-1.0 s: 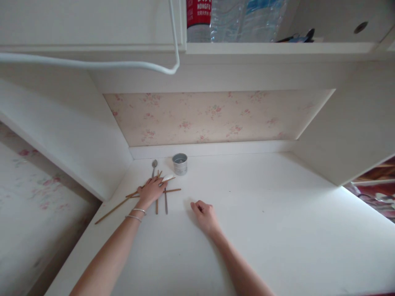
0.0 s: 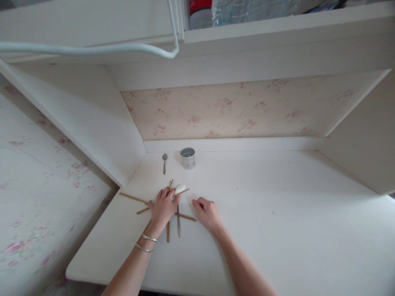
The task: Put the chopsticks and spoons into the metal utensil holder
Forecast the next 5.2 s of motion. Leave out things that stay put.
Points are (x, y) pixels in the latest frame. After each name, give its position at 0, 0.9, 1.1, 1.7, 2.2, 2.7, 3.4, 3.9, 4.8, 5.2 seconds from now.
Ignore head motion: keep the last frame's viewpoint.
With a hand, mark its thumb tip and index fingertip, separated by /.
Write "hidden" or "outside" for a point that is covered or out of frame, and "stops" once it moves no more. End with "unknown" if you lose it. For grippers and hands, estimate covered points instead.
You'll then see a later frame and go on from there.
metal utensil holder: (188, 158) (188, 158) (188, 158) (188, 158) (188, 158) (187, 157) (205, 185) (207, 195) stops
wooden chopstick: hidden hidden hidden (135, 196) (135, 196) (135, 196) (135, 196) (150, 197) (177, 158) (210, 176)
wooden chopstick: (169, 226) (177, 224) (176, 223) (173, 214) stops
wooden chopstick: (137, 199) (138, 205) (138, 206) (132, 211) stops
dark wooden chopstick: (169, 187) (172, 186) (172, 186) (164, 214) stops
metal spoon: (165, 163) (165, 163) (165, 163) (163, 162) (161, 178) (162, 194) (160, 193) (159, 196) stops
left hand: (178, 195)/(176, 191) (182, 196)/(172, 188) (180, 195)/(172, 186) (166, 165)/(161, 166) (158, 181)/(159, 183) (154, 197)/(157, 199) (159, 203)/(160, 200) (162, 203)/(165, 201) (185, 164)/(184, 160) (211, 175)/(211, 175)
right hand: (194, 200)/(196, 210) (194, 201)/(197, 211) (194, 201)/(196, 211) (194, 198)/(196, 208) (195, 197)/(197, 208) (187, 165)/(190, 154) (207, 191)/(208, 191) (210, 206)/(209, 202) (227, 230)/(226, 228) (228, 229)/(226, 230)

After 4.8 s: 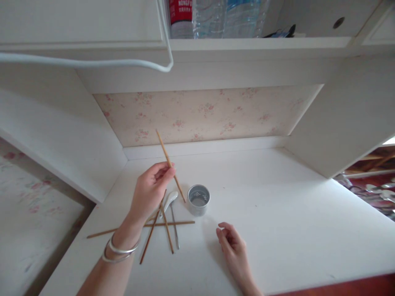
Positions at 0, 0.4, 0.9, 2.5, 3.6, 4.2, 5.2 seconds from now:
metal utensil holder: (198, 200) (198, 200) (199, 200) hidden (199, 207) stops
wooden chopstick: (170, 166) (200, 179) (198, 185) stops
wooden chopstick: (88, 250) (88, 250) (88, 250) (168, 195) (202, 189) stops
left hand: (174, 170)/(173, 166) (200, 178)/(200, 178) (202, 194)/(194, 178) unknown
right hand: (219, 230)/(217, 229) (220, 230)/(217, 231) (218, 230)/(216, 231) (179, 197)/(183, 179) (203, 184)/(200, 187) (206, 209)/(210, 190) (196, 223)/(203, 196)

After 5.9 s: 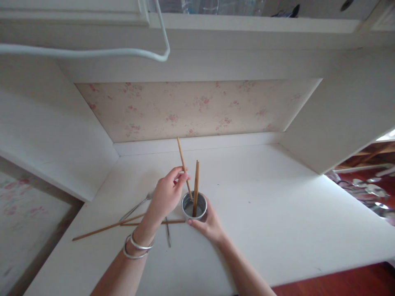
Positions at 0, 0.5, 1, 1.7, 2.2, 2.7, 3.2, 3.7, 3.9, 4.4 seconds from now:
wooden chopstick: (185, 170) (192, 185) (195, 189) (195, 189) (195, 189) (195, 189) (195, 189) hidden hidden hidden
wooden chopstick: (104, 229) (104, 229) (104, 229) (104, 229) (103, 230) (104, 227) (93, 224) (182, 191) (208, 182) (204, 187)
left hand: (188, 174)/(188, 171) (194, 188)/(196, 193) (195, 207)/(190, 188) unknown
right hand: (189, 222)/(195, 194) (189, 222)/(196, 193) (189, 222)/(196, 195) (147, 234)/(144, 233) (119, 234)/(120, 234) (120, 228)/(120, 227) (123, 207)/(121, 206) (182, 187)/(203, 164) (209, 177)/(216, 165) (202, 186)/(201, 184)

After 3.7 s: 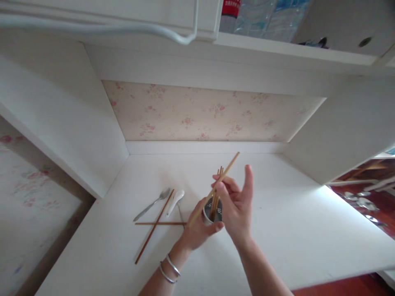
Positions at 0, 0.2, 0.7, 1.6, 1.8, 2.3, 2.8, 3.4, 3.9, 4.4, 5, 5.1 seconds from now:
wooden chopstick: (214, 190) (235, 183) (225, 189) (223, 191) (223, 191) (223, 191) hidden hidden hidden hidden hidden hidden
wooden chopstick: (164, 224) (164, 224) (164, 224) (164, 224) (164, 224) (171, 222) (171, 221) (173, 212) (174, 211) (176, 224) (203, 171) (211, 180)
dark wooden chopstick: (155, 225) (155, 225) (155, 225) (155, 225) (155, 225) (160, 221) (160, 225) (159, 216) (160, 203) (161, 197) stops
right hand: (220, 186)/(239, 165) (240, 179)/(245, 167) (226, 187)/(223, 186) (219, 234)/(221, 192) (217, 227)/(222, 194) stops

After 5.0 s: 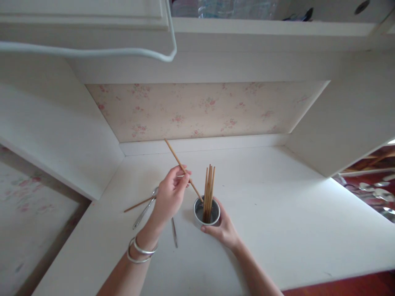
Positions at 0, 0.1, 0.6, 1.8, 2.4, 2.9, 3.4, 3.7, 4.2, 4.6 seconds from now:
wooden chopstick: (185, 171) (195, 180) (204, 191) (201, 192) (201, 192) (201, 192) hidden hidden hidden hidden
dark wooden chopstick: (151, 199) (151, 199) (151, 199) (151, 199) (148, 199) (130, 198) (210, 181) (223, 183) (211, 190) (209, 190)
left hand: (189, 176)/(187, 169) (198, 183)/(198, 179) (204, 193)/(209, 194) unknown
right hand: (202, 229)/(208, 197) (203, 229)/(209, 197) (203, 228)/(209, 196) (199, 209)/(198, 198) (151, 201)/(150, 201) (141, 202)/(136, 197) (201, 198)/(219, 173) (219, 188)/(218, 180) (209, 197)/(206, 193) (209, 193)/(204, 191)

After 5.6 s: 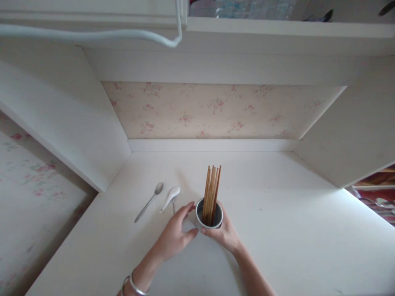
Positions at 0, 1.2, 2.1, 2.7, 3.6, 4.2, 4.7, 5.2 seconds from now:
metal utensil holder: (209, 215) (210, 215) (210, 214) (211, 216) (207, 217) (206, 222) (207, 225) (208, 225)
metal spoon: (150, 201) (150, 201) (150, 201) (150, 201) (147, 205) (143, 201) (216, 183) (218, 211)
metal spoon: (174, 209) (184, 221) (198, 192) (200, 202) stops
left hand: (198, 227)/(196, 203) (181, 210)/(180, 223) (200, 189)/(200, 192) (207, 211)/(207, 198) (203, 216)/(203, 201) (203, 220)/(205, 205) (204, 220)/(203, 201) (204, 221)/(201, 202)
right hand: (203, 231)/(207, 201) (204, 231)/(208, 202) (205, 230)/(208, 199) (205, 231)/(208, 199) (140, 204)/(145, 204) (133, 201)/(135, 204) (207, 185)/(208, 190) (218, 209)/(219, 212)

